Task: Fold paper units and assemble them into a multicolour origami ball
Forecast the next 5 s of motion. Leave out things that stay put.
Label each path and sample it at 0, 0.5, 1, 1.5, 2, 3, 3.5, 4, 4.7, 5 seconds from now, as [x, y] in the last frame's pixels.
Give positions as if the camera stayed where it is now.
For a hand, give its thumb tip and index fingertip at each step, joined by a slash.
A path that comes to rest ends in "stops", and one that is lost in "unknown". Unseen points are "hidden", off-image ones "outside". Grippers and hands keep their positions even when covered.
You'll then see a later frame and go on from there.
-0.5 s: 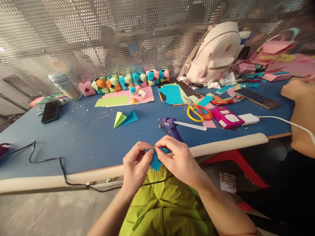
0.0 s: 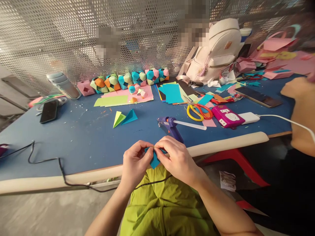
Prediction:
blue and green folded paper unit: [155, 158] [155, 157] [154, 155] [153, 156] [154, 155] [154, 155] [154, 158] [154, 160] [150, 152] [137, 130]
left hand: [151, 148]/[153, 150] [150, 149]/[153, 151] [155, 152]/[153, 149] [148, 149]/[149, 150] [150, 151]/[150, 150] [156, 155]/[153, 151] [148, 152]/[149, 154] [147, 153]/[148, 158] [145, 151]/[142, 151] [137, 129]/[134, 124]
right hand: [158, 147]/[156, 154] [159, 147]/[156, 153] [160, 147]/[155, 152] [159, 150]/[155, 150] [160, 148]/[157, 152] [161, 147]/[159, 152] [160, 149]/[157, 154] [159, 151]/[157, 156] [158, 153]/[154, 145] [171, 159]/[165, 155]

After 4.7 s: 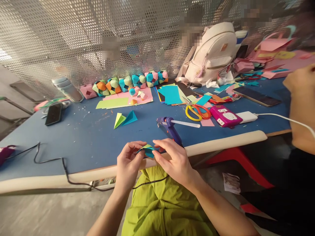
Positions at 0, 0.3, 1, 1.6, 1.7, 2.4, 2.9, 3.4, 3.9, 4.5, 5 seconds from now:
blue and green folded paper unit: [148, 151] [136, 130] [140, 96] [154, 102] [155, 102] [159, 95] [160, 95] [156, 91] [153, 95] [152, 96] [151, 97]
orange folded paper unit: [134, 102] [134, 102] hidden hidden hidden hidden hidden [144, 96] [143, 99] stops
left hand: [144, 150]/[141, 150] [136, 129]/[133, 124] [141, 99]/[138, 93] [141, 94]/[140, 91] [136, 94]/[135, 91] [140, 100]/[139, 98] [142, 99]/[141, 96] [146, 99]/[146, 92] [145, 102]/[146, 95] [148, 103]/[147, 94] [152, 103]/[149, 94]
right hand: [156, 151]/[152, 144] [168, 156]/[162, 152] [165, 97]/[164, 96] [156, 100]/[153, 98] [157, 98]/[154, 98] [159, 98]/[158, 91] [161, 97]/[158, 90] [160, 94]/[156, 85] [158, 99]/[152, 91] [156, 100]/[151, 92] [155, 101]/[150, 94]

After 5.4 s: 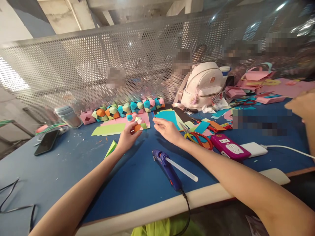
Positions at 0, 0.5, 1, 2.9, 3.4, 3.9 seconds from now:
purple hot glue gun: [165, 165] [165, 165] [167, 167] [72, 145] [72, 144] [71, 141]
left hand: [143, 131]/[140, 123] [135, 140]/[133, 135] [175, 180]/[171, 181] [85, 142]/[77, 155] [86, 147]/[76, 145] [131, 118]/[130, 112]
right hand: [154, 126]/[150, 121] [158, 125]/[155, 123] [160, 128]/[156, 128] unknown

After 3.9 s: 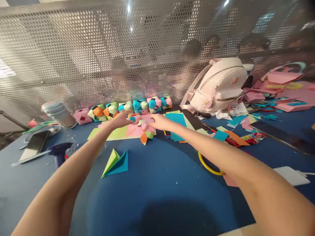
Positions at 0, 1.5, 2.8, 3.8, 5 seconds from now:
blue and green folded paper unit: [149, 136] [149, 136] [149, 136] [151, 134] [157, 140]
orange folded paper unit: [144, 138] [144, 138] [144, 138] hidden [148, 149]
pink, blue and orange origami cluster: [134, 119] [139, 147] [146, 167] [158, 171] [158, 171]
pale green and pink origami cluster: [143, 125] [167, 146] [169, 154] [177, 148] [175, 143]
left hand: [133, 122]/[133, 113] [134, 141]/[138, 137] [135, 153]/[145, 153] [154, 139]/[157, 131] [165, 150]/[157, 137]
right hand: [148, 124]/[149, 123] [166, 143]/[164, 134] [171, 150]/[167, 141] [177, 140]/[176, 138] [176, 149]/[175, 133]

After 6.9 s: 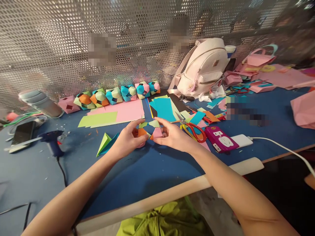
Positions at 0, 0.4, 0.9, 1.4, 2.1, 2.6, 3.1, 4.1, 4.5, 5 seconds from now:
orange folded paper unit: [142, 132] [143, 133] [145, 133] [145, 133] [145, 133] [143, 132] [142, 133] [150, 124] [146, 120] [148, 121]
pink, blue and orange origami cluster: hidden hidden hidden hidden hidden hidden hidden [140, 141] [138, 139] [124, 134]
pale green and pink origami cluster: [156, 128] [156, 128] [156, 127] [155, 128] [154, 127] [153, 127] [151, 128] [155, 127] [152, 123] [151, 125]
left hand: [149, 135]/[146, 122] [148, 137]/[147, 122] [148, 137]/[148, 120] [146, 137]/[148, 120] [144, 136]/[152, 128] [142, 137]/[146, 118] [143, 139]/[144, 118] [146, 146]/[145, 135] [141, 145]/[144, 137] [129, 134]/[129, 125]
right hand: [154, 140]/[153, 118] [154, 138]/[153, 118] [154, 135]/[153, 116] [155, 134]/[153, 116] [153, 133]/[155, 116] [152, 134]/[153, 115] [153, 138]/[153, 116] [158, 122]/[159, 122] [156, 129]/[157, 126] [155, 132]/[155, 119]

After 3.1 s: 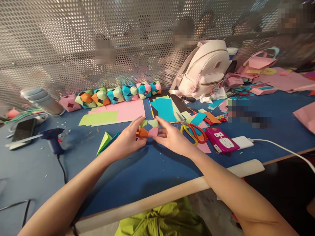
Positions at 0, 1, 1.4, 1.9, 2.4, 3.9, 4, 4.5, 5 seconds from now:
blue and green folded paper unit: [144, 123] [145, 125] [144, 124] [144, 126] [141, 125] [140, 137] [140, 136] [139, 131] [143, 135]
orange folded paper unit: [143, 132] [151, 123] [148, 120] [149, 121] hidden hidden hidden hidden hidden
pink, blue and orange origami cluster: hidden [141, 140] [139, 138] [126, 132] [115, 131] [126, 138] stops
pale green and pink origami cluster: [153, 128] [156, 127] [153, 123] [152, 125] [149, 122] [146, 128] [147, 129] [146, 127] [149, 129]
left hand: [145, 138]/[146, 117] [146, 146]/[146, 134] [142, 144]/[144, 136] [130, 133]/[131, 124] [113, 121]/[118, 117] [120, 127]/[126, 126] [121, 128]/[126, 127] [125, 130]/[131, 131] [126, 131]/[131, 129]
right hand: [154, 137]/[154, 116] [160, 122]/[160, 122] [157, 129]/[158, 126] [156, 131]/[156, 119] [144, 131]/[148, 115] [142, 133]/[143, 122] [143, 130]/[143, 122] [144, 129]/[143, 124] [144, 132]/[146, 124]

